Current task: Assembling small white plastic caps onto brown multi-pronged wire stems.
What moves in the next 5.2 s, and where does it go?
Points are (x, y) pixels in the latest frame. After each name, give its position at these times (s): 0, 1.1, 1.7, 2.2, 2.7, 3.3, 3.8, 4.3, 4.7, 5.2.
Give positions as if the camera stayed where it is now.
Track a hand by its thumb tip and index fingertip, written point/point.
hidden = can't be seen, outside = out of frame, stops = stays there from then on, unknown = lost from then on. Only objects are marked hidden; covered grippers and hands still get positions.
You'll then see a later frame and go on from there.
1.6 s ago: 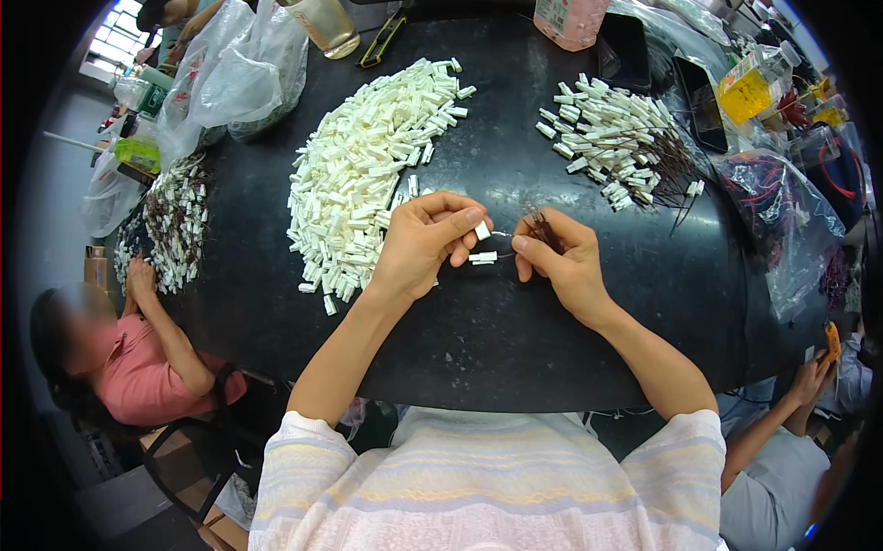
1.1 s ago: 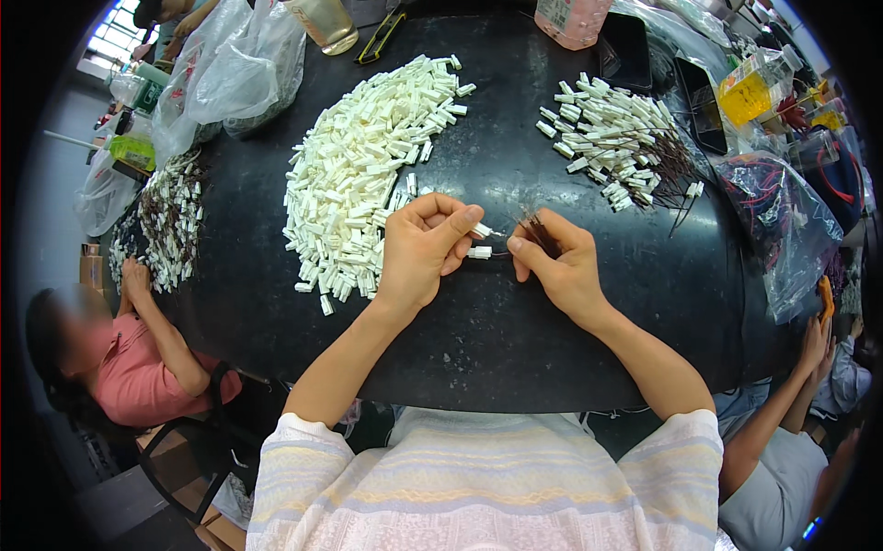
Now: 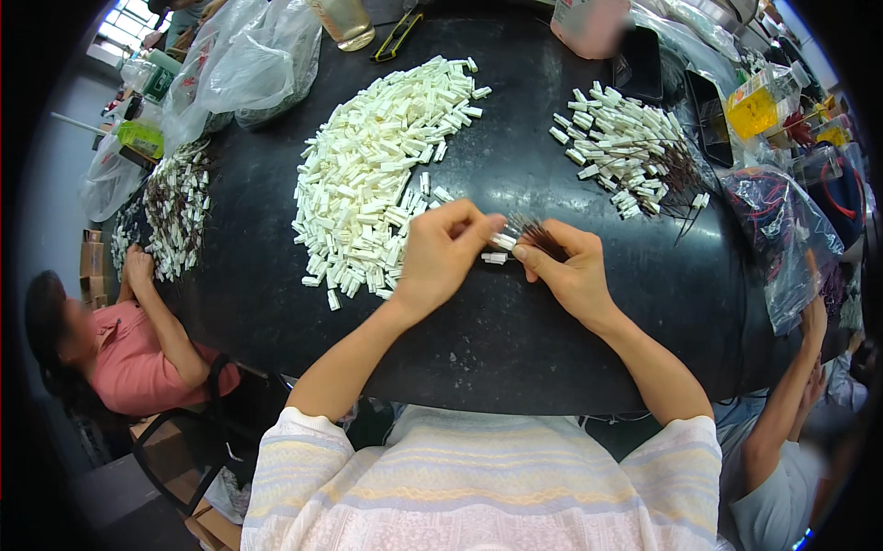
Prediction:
small bunch of brown wire stems: (542, 242) (562, 210) (556, 235) (550, 240) (552, 231) (550, 237) (551, 236) (547, 240) (554, 229) (553, 237)
white plastic cap: hidden hidden (491, 233) (509, 248) (502, 231) (505, 237) hidden hidden hidden hidden
white plastic cap: hidden hidden hidden hidden (446, 194) (487, 226) (496, 233) (506, 241) (505, 227) hidden
left hand: (495, 225)/(484, 239) (470, 202)/(470, 188) (481, 216)/(480, 226) (503, 231)/(497, 244) (442, 192)/(439, 177) (477, 237)/(479, 221) (479, 234)/(487, 223) (494, 241)/(490, 228) (442, 249)/(445, 228) (477, 238)/(476, 232)
right hand: (523, 248)/(527, 255) (549, 221)/(552, 224) (530, 251)/(541, 252) (529, 249)/(535, 249) (531, 237)/(535, 242) (529, 243)/(537, 243) (527, 243)/(533, 238) (526, 249)/(529, 241) (534, 236)/(535, 234) (530, 242)/(534, 245)

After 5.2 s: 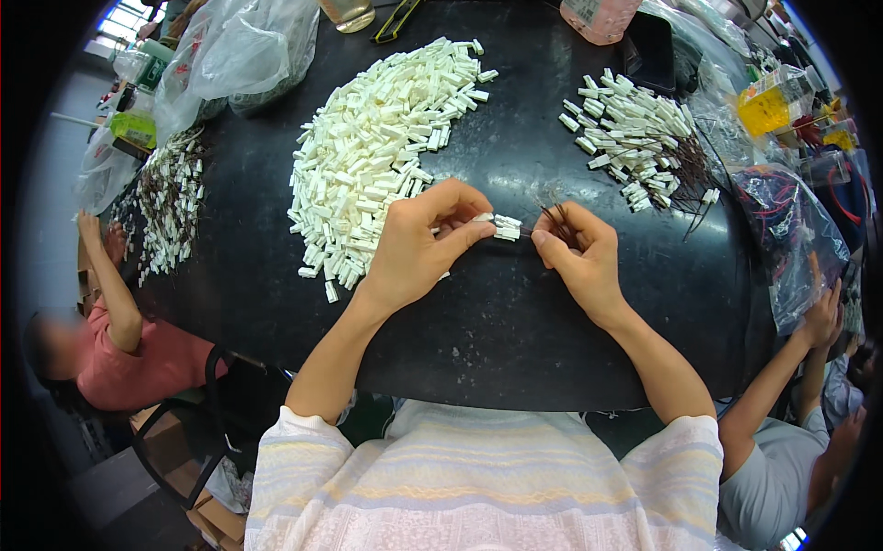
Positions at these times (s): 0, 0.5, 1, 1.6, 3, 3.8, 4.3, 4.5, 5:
white plastic cap: (484, 219) (501, 229) (508, 220) hidden hidden hidden hidden hidden hidden
white plastic cap: hidden hidden hidden hidden (449, 198) (499, 220) (503, 227) (513, 235) (500, 225)
left hand: (482, 229)/(482, 222) (479, 235)/(492, 218) (463, 220)/(466, 186) (479, 234)/(478, 221) (448, 208)/(448, 198) (491, 212)/(486, 217) (496, 215)/(488, 225) (507, 226)/(499, 233) (442, 176)/(448, 168)

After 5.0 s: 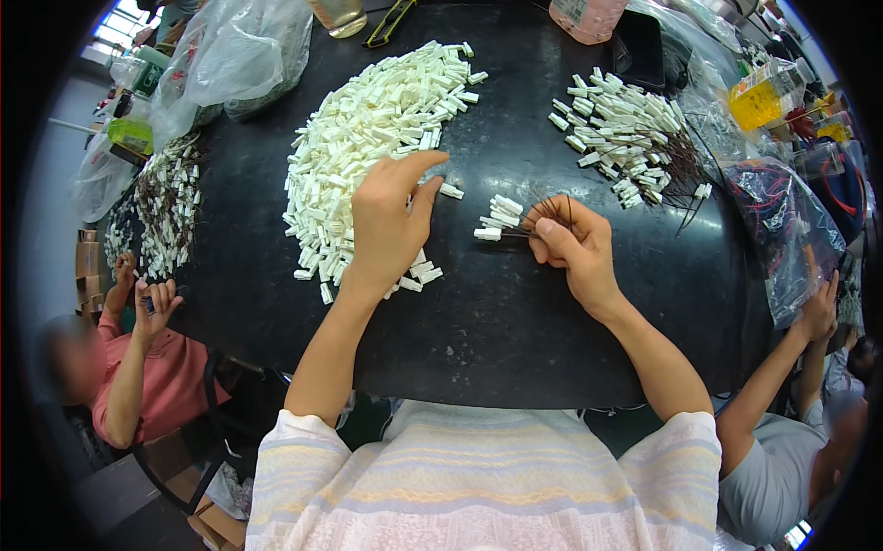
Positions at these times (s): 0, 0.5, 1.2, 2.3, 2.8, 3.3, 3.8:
small bunch of brown wire stems: (544, 220) (531, 241) (518, 256) (522, 245) stops
white plastic cap: (451, 190) (471, 193) (483, 213) (491, 232) (501, 233) (501, 239) (501, 243)
left hand: (433, 176)/(439, 168) (468, 205)/(469, 193) (474, 200)/(486, 199) (434, 138)/(426, 131) (480, 222)/(488, 212) (476, 228)/(489, 213) (481, 236)/(494, 220)
right hand: (536, 224)/(532, 228) (526, 230)/(526, 236) (522, 245)/(514, 253) (523, 235)/(532, 234) (530, 232)/(532, 247) stops

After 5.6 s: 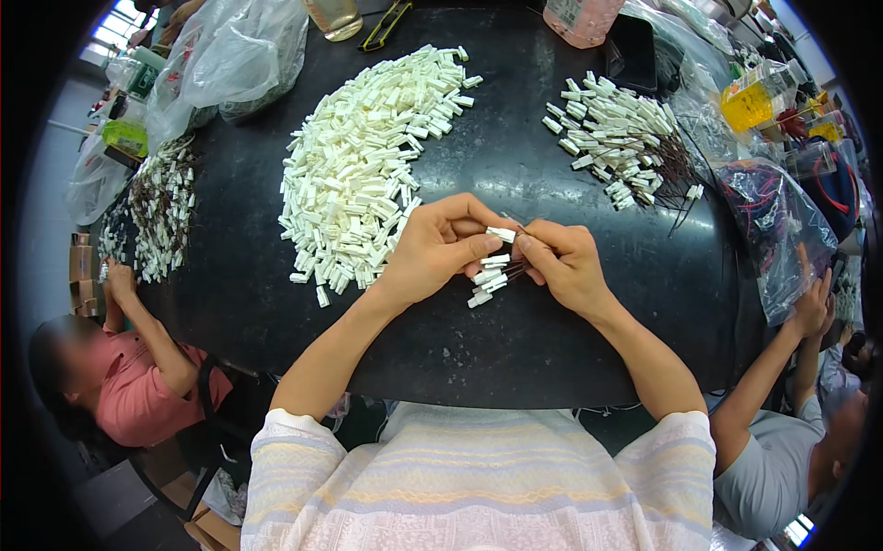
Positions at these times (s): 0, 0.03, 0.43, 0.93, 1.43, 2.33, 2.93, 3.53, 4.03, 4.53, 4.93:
small bunch of brown wire stems: (517, 262) (516, 261) (513, 257) (517, 261) (514, 267) (508, 260) (666, 133) (638, 135) hidden hidden hidden
white plastic cap: hidden hidden hidden (484, 203) (484, 223) (485, 230) hidden hidden hidden hidden hidden
white plastic cap: hidden hidden hidden hidden hidden hidden (446, 191) (471, 210) (464, 206) (451, 199) (464, 196)
single brown wire stem: hidden hidden hidden hidden hidden hidden hidden (529, 208) (538, 192) (521, 191) hidden
left hand: (497, 236)/(501, 226) (497, 239)/(502, 230) (439, 134)/(451, 117) (478, 201)/(492, 198) (478, 213)/(487, 217) (431, 144)/(438, 136) (444, 200)/(445, 190) (465, 219)/(476, 203) (458, 221)/(458, 204) (436, 207)/(424, 200) (441, 218)/(432, 216)
right hand: (521, 240)/(520, 256) (520, 242)/(520, 258) (522, 240)/(512, 255) (525, 230)/(516, 250) (524, 238)/(520, 257) (521, 242)/(510, 246) (685, 102)/(663, 118) (551, 185)/(533, 194) (502, 197)/(482, 189) (480, 193)/(477, 198) (488, 177)/(497, 191)

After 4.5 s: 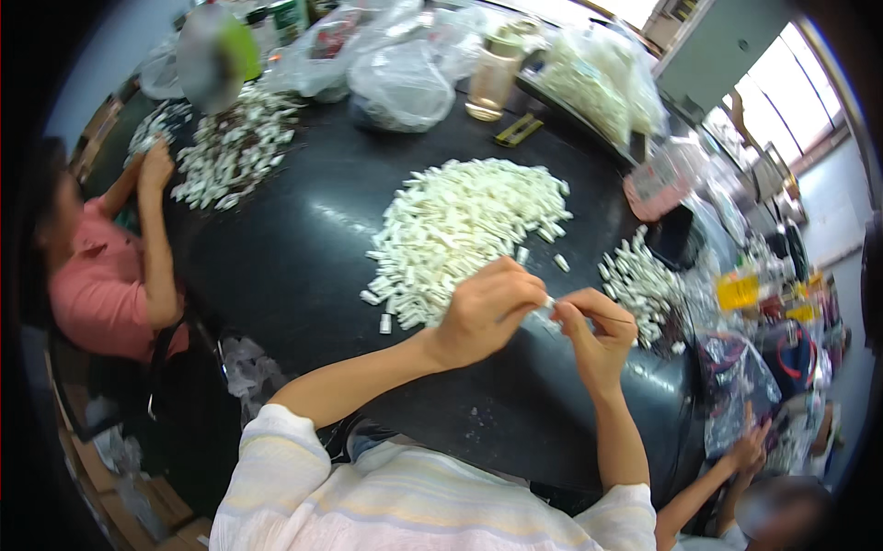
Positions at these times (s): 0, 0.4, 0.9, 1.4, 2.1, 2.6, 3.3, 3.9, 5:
translucent plastic bag of wire stems: hidden (332, 49) (332, 49) (332, 49) (332, 49) (356, 49) (365, 46) (364, 49) (364, 53)
left hand: (534, 302)/(540, 296) (546, 313)/(547, 310) (550, 323)/(541, 316) (553, 312)/(551, 304) (325, 116)/(333, 100) (351, 93)/(354, 86) (357, 66)/(371, 60) (365, 70)/(372, 61) (363, 68)/(363, 57)
right hand: (566, 306)/(561, 308) (582, 299)/(578, 309) (576, 296)/(580, 310) (630, 293)/(626, 304) (757, 269)/(752, 259) (605, 337)/(591, 329) (570, 395)/(567, 375) stops

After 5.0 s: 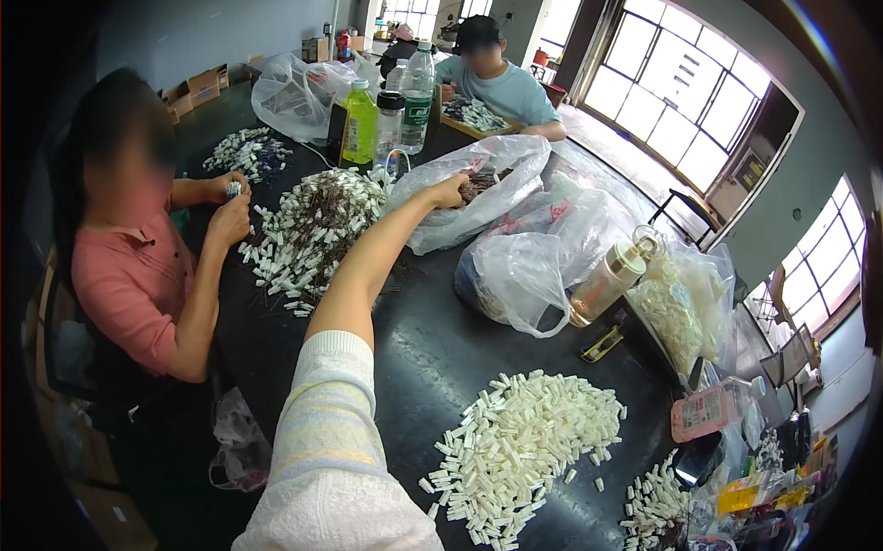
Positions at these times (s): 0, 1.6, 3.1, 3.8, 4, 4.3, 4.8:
thick bundle of brown wire stems: (476, 183) (460, 143) outside outside outside outside outside
left hand: (466, 206)/(468, 193) (470, 140)/(467, 147) (591, 491)/(587, 508) (617, 528)/(615, 533) (634, 527)/(626, 534) (606, 499)/(601, 508) (588, 524)/(601, 528)
right hand: outside outside (541, 540)/(607, 510) (579, 541)/(624, 522) (588, 542)/(635, 526) outside/(636, 537) outside

